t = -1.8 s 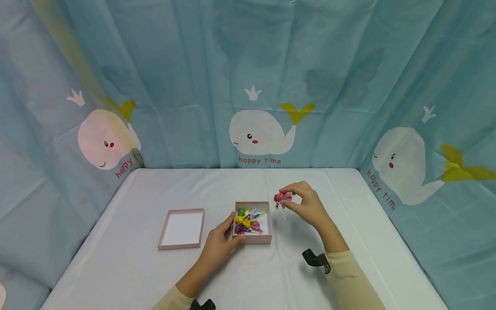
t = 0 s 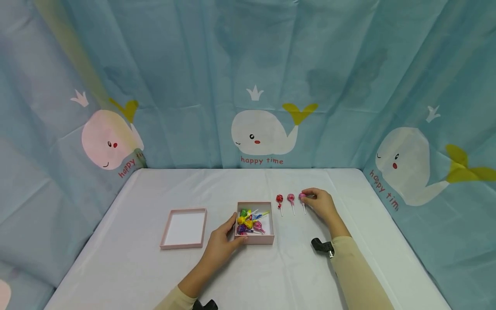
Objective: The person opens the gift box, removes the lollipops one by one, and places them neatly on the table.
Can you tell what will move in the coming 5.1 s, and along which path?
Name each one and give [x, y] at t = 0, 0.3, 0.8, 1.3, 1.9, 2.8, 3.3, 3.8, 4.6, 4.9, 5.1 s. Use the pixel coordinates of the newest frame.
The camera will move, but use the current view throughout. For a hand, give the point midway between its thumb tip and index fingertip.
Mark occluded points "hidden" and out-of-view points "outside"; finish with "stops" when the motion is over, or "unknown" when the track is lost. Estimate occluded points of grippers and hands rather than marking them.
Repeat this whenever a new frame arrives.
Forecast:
right hand: [298, 196] [298, 196] [297, 194] [297, 195] [298, 194] [281, 186] [264, 201] [257, 212] [252, 222] [251, 225] [252, 227]

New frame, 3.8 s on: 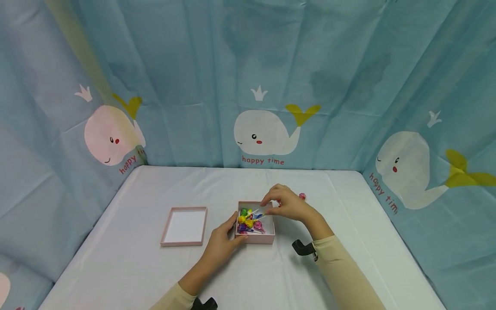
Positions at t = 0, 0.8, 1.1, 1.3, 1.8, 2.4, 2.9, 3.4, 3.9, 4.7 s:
pink lollipop: [259, 226] [259, 226] [259, 226] [259, 226] [259, 227] [258, 226] [258, 225] [256, 221] [256, 213] [275, 207]
right hand: [259, 211] [253, 222] [252, 224] [252, 226] [251, 227] [251, 227] [250, 227] [249, 221] [249, 212] [268, 208]

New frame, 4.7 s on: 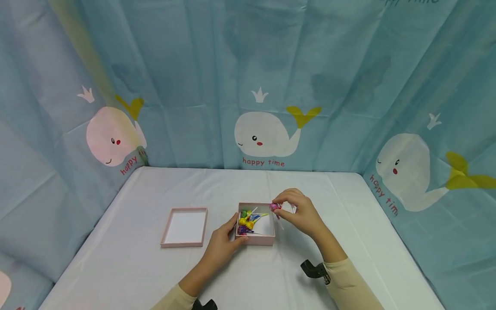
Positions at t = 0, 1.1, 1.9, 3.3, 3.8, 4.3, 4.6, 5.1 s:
pink lollipop: [275, 208] [309, 196] [315, 195] [314, 200] stops
right hand: [268, 209] [305, 195] [311, 192] [311, 197] [310, 197] [311, 193] [308, 189] [296, 184]

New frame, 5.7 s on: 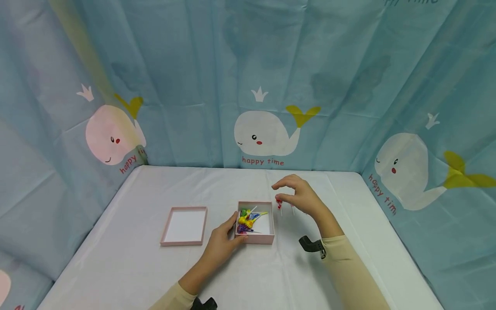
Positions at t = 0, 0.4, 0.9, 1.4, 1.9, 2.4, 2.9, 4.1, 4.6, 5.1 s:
right hand: [270, 194] [255, 203] [246, 212] [239, 219] [236, 226] [236, 229] stops

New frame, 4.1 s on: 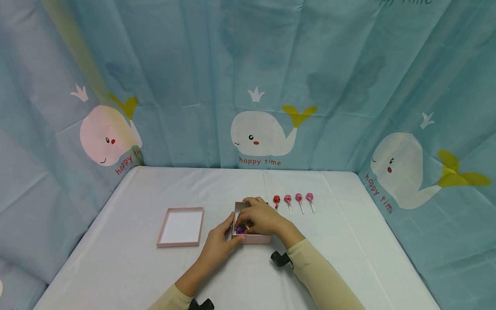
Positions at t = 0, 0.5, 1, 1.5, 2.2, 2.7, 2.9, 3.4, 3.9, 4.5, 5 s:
purple lollipop: [240, 230] [240, 230] [241, 230] [241, 225] [246, 211] [269, 198] [280, 193] [300, 188] [316, 187] [323, 193] [322, 197]
right hand: [234, 232] [235, 230] [234, 232] [234, 226] [240, 212] [264, 198] [275, 193] [296, 187] [312, 187] [320, 191] [318, 195]

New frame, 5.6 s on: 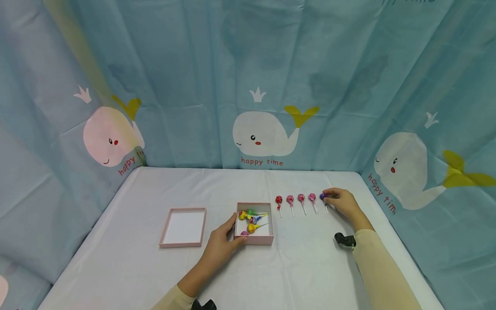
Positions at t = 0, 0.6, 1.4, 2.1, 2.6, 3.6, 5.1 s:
right hand: [320, 196] [320, 195] [313, 185] [285, 186] [260, 200] [239, 230] [237, 237]

